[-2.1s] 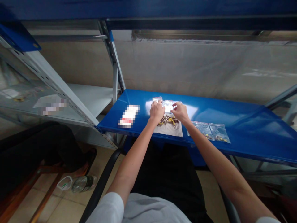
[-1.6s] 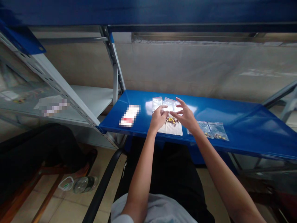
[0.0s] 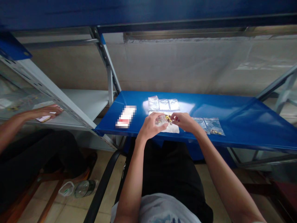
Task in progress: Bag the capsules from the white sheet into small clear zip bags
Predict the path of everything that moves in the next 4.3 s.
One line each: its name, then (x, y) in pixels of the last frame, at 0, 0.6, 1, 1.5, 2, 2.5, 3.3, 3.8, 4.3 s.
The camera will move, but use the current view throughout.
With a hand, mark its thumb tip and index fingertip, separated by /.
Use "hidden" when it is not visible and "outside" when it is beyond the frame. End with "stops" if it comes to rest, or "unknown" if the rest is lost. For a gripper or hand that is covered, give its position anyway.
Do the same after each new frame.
right hand: (173, 121)/(171, 121) (171, 119)/(169, 120) (166, 121)/(166, 121) (175, 119)/(173, 118) (168, 117)/(168, 119) (172, 116)/(170, 117) (168, 119)/(167, 121) (172, 121)/(170, 121) (173, 116)/(171, 117)

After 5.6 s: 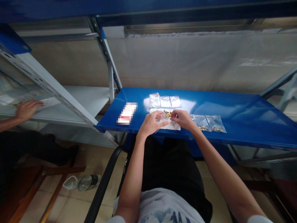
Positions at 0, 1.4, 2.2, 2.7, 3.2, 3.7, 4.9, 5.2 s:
left hand: (169, 123)/(165, 114) (168, 121)/(164, 113) (169, 121)/(164, 113) (167, 119)/(161, 113) (169, 122)/(163, 114) (170, 122)/(165, 113) (164, 114)/(161, 112) (162, 109)/(160, 111)
right hand: (172, 118)/(172, 118) (172, 116)/(171, 117) (169, 112)/(168, 113) (172, 116)/(170, 115) (171, 112)/(171, 114) (166, 119)/(168, 124) (171, 108)/(172, 112) (168, 112)/(169, 114)

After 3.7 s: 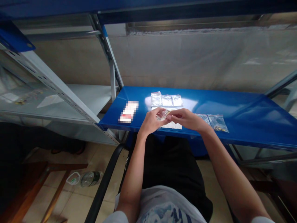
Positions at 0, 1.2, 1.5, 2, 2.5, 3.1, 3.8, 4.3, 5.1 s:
left hand: (172, 121)/(167, 111) (166, 112)/(163, 111) (164, 108)/(162, 110) (164, 111)/(163, 111) (163, 109)/(162, 110) (165, 109)/(165, 110) (165, 110)/(163, 111) (167, 111)/(165, 111) (169, 112)/(168, 112)
right hand: (167, 118)/(170, 123) (173, 107)/(174, 110) (170, 110)/(171, 113) (170, 111)/(171, 114) (170, 110)/(173, 112) (169, 111)/(170, 113) (169, 111)/(171, 113) (171, 111)/(172, 113) (170, 112)/(170, 114)

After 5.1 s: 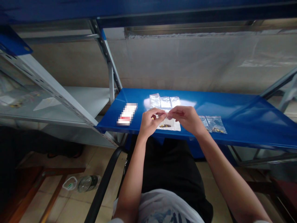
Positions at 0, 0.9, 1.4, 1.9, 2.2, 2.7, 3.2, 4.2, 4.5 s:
small clear zip bag: (166, 120) (194, 129) (237, 121) (231, 126) (232, 126) stops
small clear zip bag: (155, 100) (155, 100) (155, 100) (155, 100) (155, 100) (155, 100) (154, 100) (164, 122) (162, 118)
left hand: (167, 114)/(167, 114) (192, 131)/(193, 118) (230, 120)/(232, 113) (235, 124)/(233, 120) (209, 117)/(211, 117) (150, 102)/(148, 101) (152, 104)/(150, 102) (161, 124)/(160, 116) (169, 123)/(163, 106)
right hand: (168, 114)/(168, 116) (198, 132)/(197, 128) (241, 122)/(243, 115) (237, 125)/(239, 121) (215, 117)/(213, 115) (162, 103)/(163, 99) (159, 105)/(159, 100) (170, 118)/(174, 119) (164, 117)/(171, 119)

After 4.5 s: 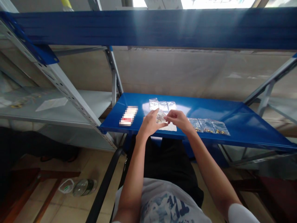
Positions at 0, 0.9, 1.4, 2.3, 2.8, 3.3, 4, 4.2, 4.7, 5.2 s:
left hand: (167, 123)/(161, 109) (168, 119)/(161, 113) (162, 123)/(159, 116) (162, 124)/(159, 119) (164, 126)/(161, 119) (164, 123)/(160, 117) (163, 120)/(158, 116) (163, 120)/(158, 116) (164, 121)/(160, 116) (165, 121)/(161, 117)
right hand: (163, 117)/(168, 120) (164, 115)/(166, 120) (168, 120)/(166, 119) (167, 121)/(167, 121) (167, 118)/(165, 119) (174, 116)/(171, 116) (170, 118)/(171, 118) (170, 118)/(170, 118) (168, 116)/(167, 117) (166, 115)/(164, 115)

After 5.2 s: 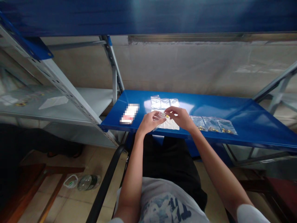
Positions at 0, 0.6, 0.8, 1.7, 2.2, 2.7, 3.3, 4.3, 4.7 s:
right hand: (169, 114)/(166, 113) (174, 116)/(172, 114) (174, 116)/(172, 115) (168, 112)/(164, 112) (166, 112)/(165, 112) (164, 112)/(165, 112) (169, 113)/(169, 115) (170, 115)/(169, 116) (164, 114)/(162, 117)

